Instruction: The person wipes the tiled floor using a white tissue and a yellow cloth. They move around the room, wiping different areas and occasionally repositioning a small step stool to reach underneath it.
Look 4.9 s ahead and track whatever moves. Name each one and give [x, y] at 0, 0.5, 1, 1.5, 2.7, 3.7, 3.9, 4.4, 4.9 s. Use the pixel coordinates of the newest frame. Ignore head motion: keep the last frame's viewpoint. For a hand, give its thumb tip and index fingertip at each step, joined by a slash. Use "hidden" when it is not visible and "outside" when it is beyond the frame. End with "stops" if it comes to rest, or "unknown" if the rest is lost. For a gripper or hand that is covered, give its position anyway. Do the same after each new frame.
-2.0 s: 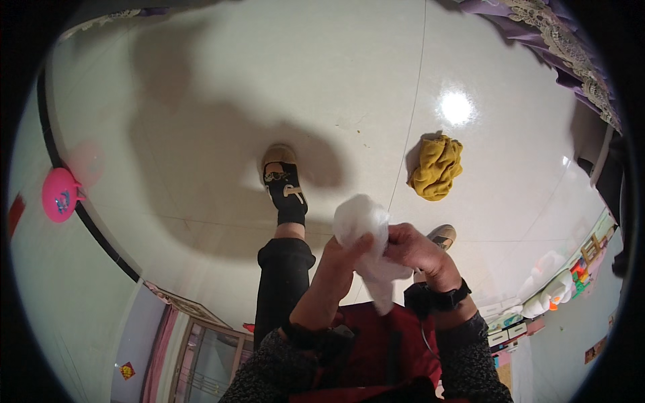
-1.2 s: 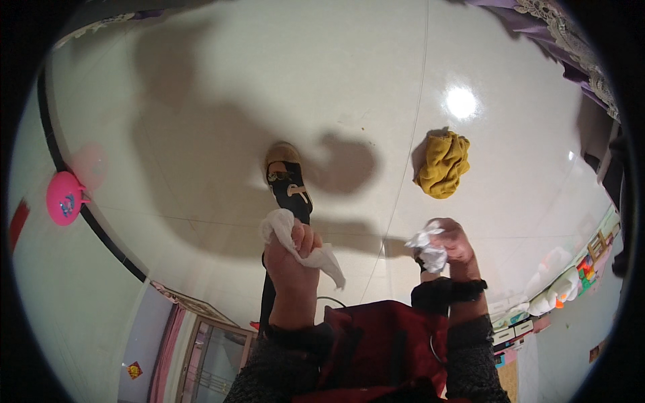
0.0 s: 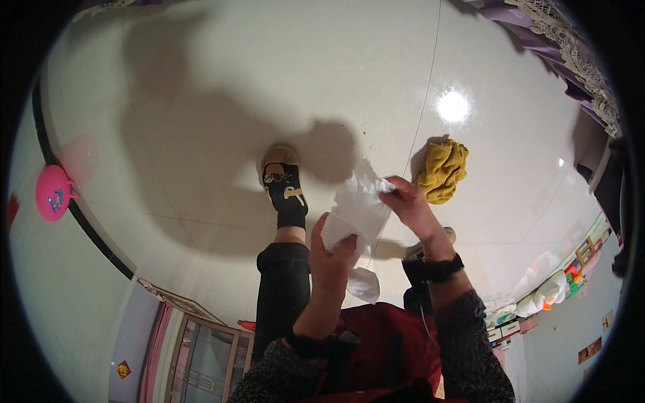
large white tissue: [348, 247] [348, 254] [346, 257] [359, 262] [359, 261] [371, 265] stops
small white tissue piece: [367, 191] [322, 158] [325, 130] [367, 150] [390, 113] [392, 163] [398, 165] [378, 160] [379, 161]
left hand: [351, 237]/[332, 218] [353, 245]/[343, 225] [347, 246]/[345, 230] [361, 250]/[360, 235] [359, 250]/[360, 236] [370, 254]/[371, 241] stops
right hand: [380, 197]/[377, 187] [327, 142]/[318, 131] [330, 159]/[314, 146] [371, 167]/[363, 147] [405, 108]/[399, 98] [396, 179]/[393, 159] [402, 179]/[401, 161] [378, 176]/[395, 160] [384, 169]/[387, 156]

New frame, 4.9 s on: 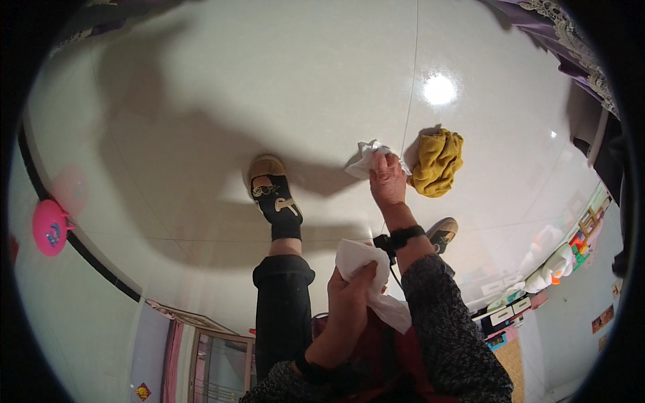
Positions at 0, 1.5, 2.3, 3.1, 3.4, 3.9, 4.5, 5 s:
large white tissue: [371, 274] [376, 277] [383, 281] [382, 282] [399, 305] [385, 280] [325, 191] [356, 226]
small white tissue piece: [370, 159] [366, 178] [361, 196] [395, 184] [388, 214] [364, 229] [364, 240] [359, 236]
left hand: [367, 263]/[369, 248] [373, 264]/[375, 253] [381, 271]/[381, 256] [380, 273]/[379, 258] [399, 303]/[400, 282] [390, 286]/[385, 258] [351, 196]/[358, 190] [366, 210]/[364, 208]
right hand: [377, 167]/[378, 153] [371, 189]/[364, 180] [365, 194]/[364, 186] [404, 183]/[404, 171] [392, 214]/[398, 200] [368, 228]/[368, 221] [370, 238]/[371, 233] [365, 234]/[366, 229]

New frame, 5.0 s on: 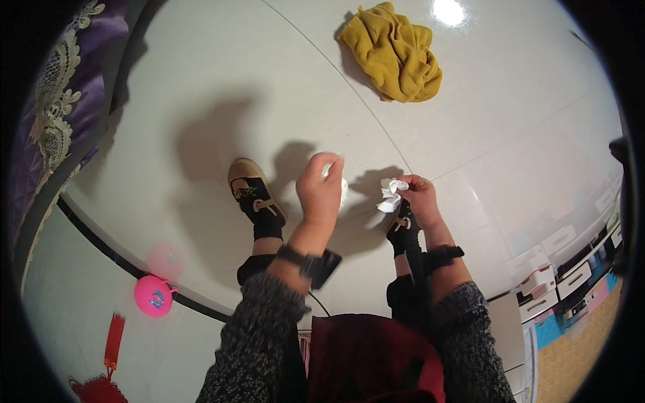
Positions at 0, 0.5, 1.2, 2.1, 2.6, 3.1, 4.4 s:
large white tissue: [340, 184] [319, 291] [296, 287] [304, 296] [308, 301] [310, 302] [333, 312]
small white tissue piece: [391, 194] [374, 173] [340, 127] [350, 153] [349, 161] [379, 175] [355, 251]
left hand: [342, 161]/[337, 159] [317, 273]/[313, 269] [290, 261]/[284, 256] [302, 273]/[296, 266] [303, 273]/[298, 268] [302, 271]/[298, 265] [325, 268]/[332, 262]
right hand: [397, 189]/[396, 183] [385, 171]/[389, 168] [353, 118]/[353, 114] [338, 166]/[336, 157] [351, 166]/[353, 153] [383, 174]/[385, 167] [362, 255]/[363, 236]

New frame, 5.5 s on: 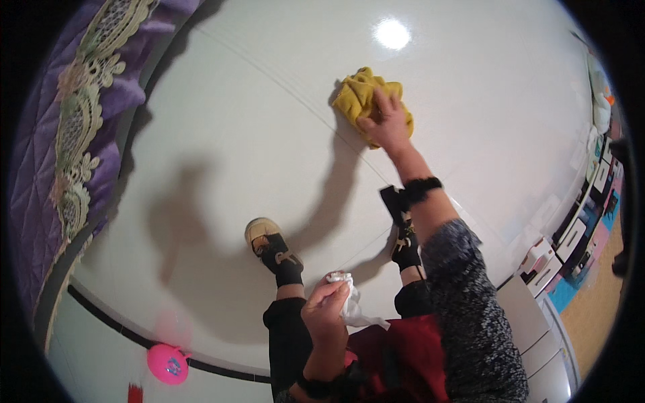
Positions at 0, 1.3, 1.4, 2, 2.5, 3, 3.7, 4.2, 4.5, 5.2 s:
large white tissue: [354, 308] hidden hidden hidden hidden outside outside [556, 333] [570, 310] [573, 285]
yellow cloth: [371, 106] [487, 366] [484, 367] [481, 376] outside [404, 396] [418, 383] outside [467, 380] [511, 333]
left hand: [346, 288]/[343, 282] outside outside unknown
right hand: [362, 118]/[374, 90] [485, 380]/[488, 366] [481, 382]/[484, 368] [478, 394]/[485, 374] outside outside/[403, 398] [418, 391]/[423, 381] outside [451, 394]/[447, 386] [512, 338]/[512, 333]

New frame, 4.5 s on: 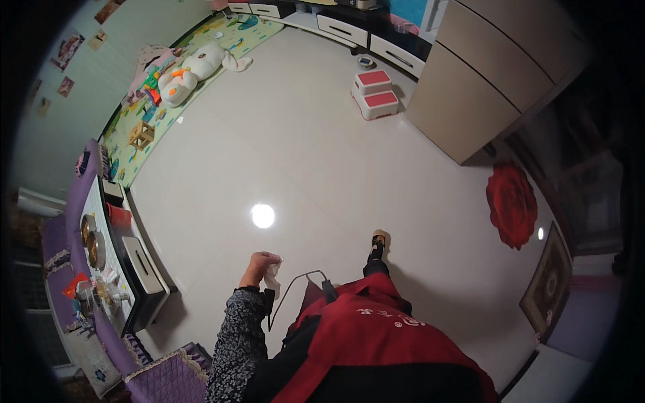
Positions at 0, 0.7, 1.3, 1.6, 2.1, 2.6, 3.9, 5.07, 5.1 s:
large white tissue: [272, 277] [271, 247] [246, 126] [245, 114] [227, 104] [220, 57] [238, 74] [219, 64] [217, 62]
yellow cloth: [450, 298] [446, 160] [404, 124] [383, 74] [340, 47] [307, 46] [250, 76] [230, 66] [230, 66]
left hand: [278, 259]/[277, 260] [269, 236]/[271, 237] [247, 116]/[247, 118] [245, 107]/[245, 110] [225, 100]/[226, 102] [218, 54]/[219, 55] [237, 77]/[237, 77] [216, 67]/[216, 67] [214, 66]/[214, 66]
right hand: [438, 338]/[444, 326] [448, 165]/[448, 157] [407, 131]/[411, 136] [379, 73]/[379, 75] [340, 47]/[342, 50] [306, 48]/[306, 49] [244, 77]/[242, 74] [218, 65]/[219, 65] [216, 64]/[218, 64]

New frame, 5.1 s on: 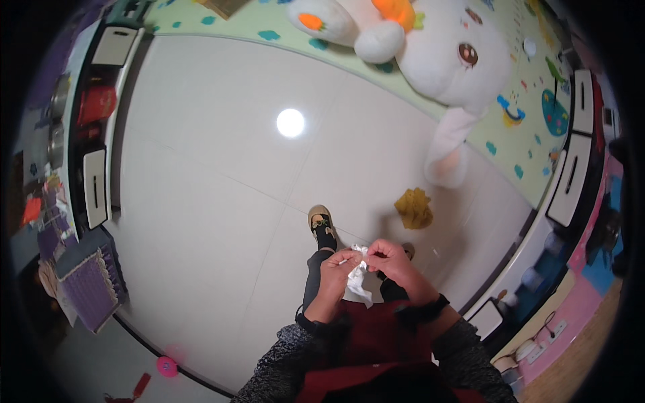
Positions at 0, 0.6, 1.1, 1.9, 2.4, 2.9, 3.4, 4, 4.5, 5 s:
large white tissue: [358, 281] [268, 304] [244, 211] [113, 132] [78, 140] [78, 139] [80, 148] [81, 144] [83, 139] [85, 135]
small white tissue piece: [360, 252] [255, 250] [211, 143] [107, 104] [72, 130] [82, 108] [98, 105] hidden hidden hidden
left hand: [358, 258]/[359, 255] [252, 262]/[256, 245] [214, 146]/[213, 130] [103, 108]/[106, 101] [72, 135]/[72, 134] [79, 144]/[82, 144] [85, 156]/[89, 156] [86, 153]/[91, 151] [87, 150]/[92, 147] [90, 146]/[94, 143]
right hand: [366, 258]/[368, 258] [260, 258]/[264, 244] [199, 142]/[211, 138] [107, 101]/[108, 98] [72, 124]/[73, 122] [82, 103]/[83, 102] [97, 103]/[98, 102] [96, 98]/[97, 98] [95, 99]/[95, 101] [101, 94]/[101, 95]

